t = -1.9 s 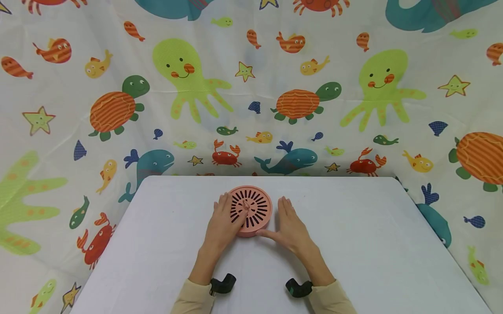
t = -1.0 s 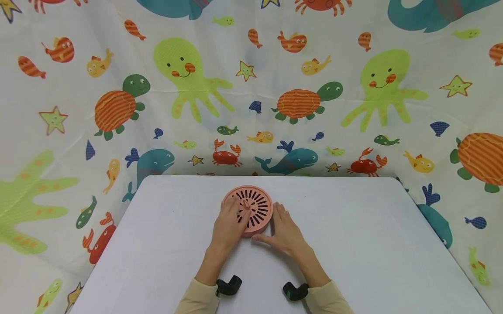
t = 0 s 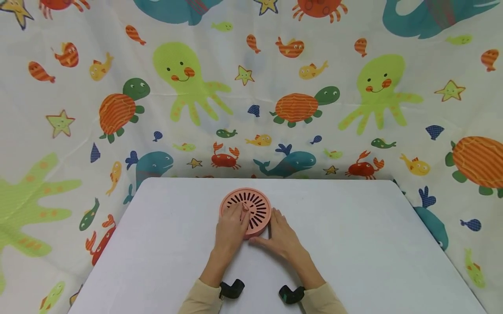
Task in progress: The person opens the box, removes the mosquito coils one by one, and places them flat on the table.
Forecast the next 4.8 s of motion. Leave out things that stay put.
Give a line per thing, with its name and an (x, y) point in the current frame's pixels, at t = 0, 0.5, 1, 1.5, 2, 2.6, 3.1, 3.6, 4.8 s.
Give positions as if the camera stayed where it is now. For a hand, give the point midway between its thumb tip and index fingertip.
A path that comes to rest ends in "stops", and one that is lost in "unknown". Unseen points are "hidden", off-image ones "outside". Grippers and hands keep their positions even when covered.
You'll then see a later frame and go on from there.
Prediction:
round pink slotted lid: (245, 210) (245, 210) (245, 210) (246, 210) (246, 211) (245, 211) (245, 209) (243, 208) (204, 197)
left hand: (241, 209) (242, 208) (241, 208) (242, 207) (242, 208) (243, 209) (241, 209) (239, 206) (198, 195)

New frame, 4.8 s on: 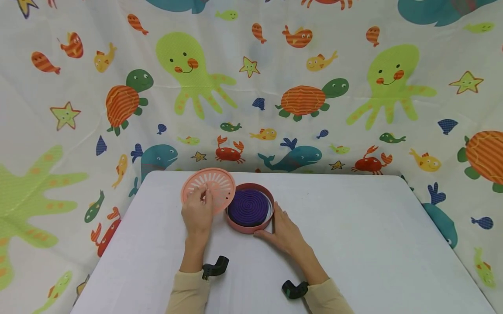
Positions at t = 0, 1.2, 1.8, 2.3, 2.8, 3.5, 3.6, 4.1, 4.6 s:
round pink slotted lid: (208, 191) (187, 196) (181, 199) (181, 201) stops
left hand: (202, 189) (179, 194) (174, 199) stops

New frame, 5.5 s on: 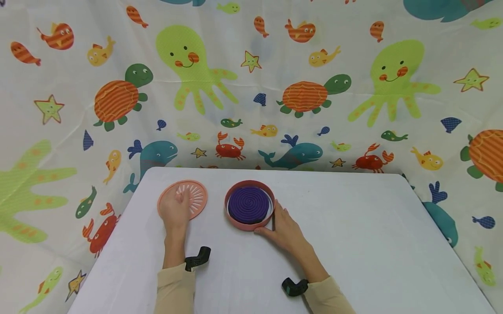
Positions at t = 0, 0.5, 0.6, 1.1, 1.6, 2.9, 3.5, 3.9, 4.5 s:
left hand: (177, 187) (188, 186) (189, 186) (200, 189) (208, 195) (222, 200) stops

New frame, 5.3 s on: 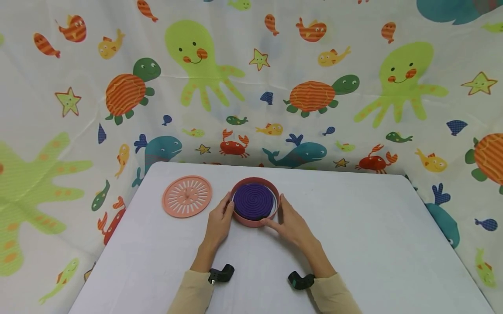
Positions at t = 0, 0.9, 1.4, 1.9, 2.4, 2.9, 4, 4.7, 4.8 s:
right hand: (268, 207) (270, 198) (271, 195) (265, 192) (262, 193) (260, 193) (256, 197) stops

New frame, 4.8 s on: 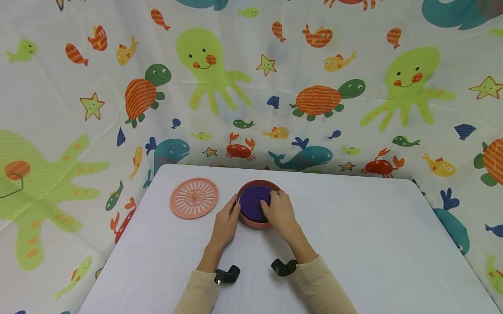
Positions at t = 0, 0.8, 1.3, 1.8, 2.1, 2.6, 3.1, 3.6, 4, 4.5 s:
purple mosquito coil: (259, 202) (258, 201) (259, 201) (259, 201) (258, 201) (257, 201) (258, 200) (264, 195) (268, 192) (274, 188)
right hand: (262, 199) (267, 197) (268, 199) (267, 200) (266, 200) (264, 200) (266, 199) (272, 195) (277, 191) (283, 187)

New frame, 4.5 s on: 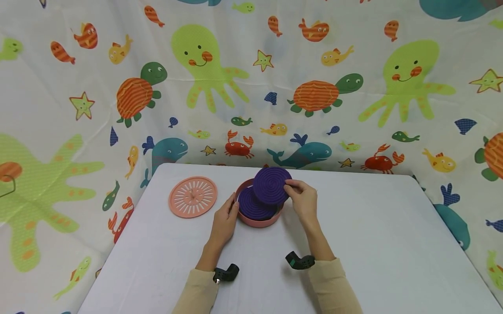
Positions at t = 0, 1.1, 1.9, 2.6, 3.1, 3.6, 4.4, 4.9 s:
purple mosquito coil: (272, 186) (294, 176) (301, 177) (303, 181) (305, 183) stops
right hand: (281, 184) (304, 178) (310, 180) (311, 183) (314, 185) (315, 186) (317, 187) (319, 189)

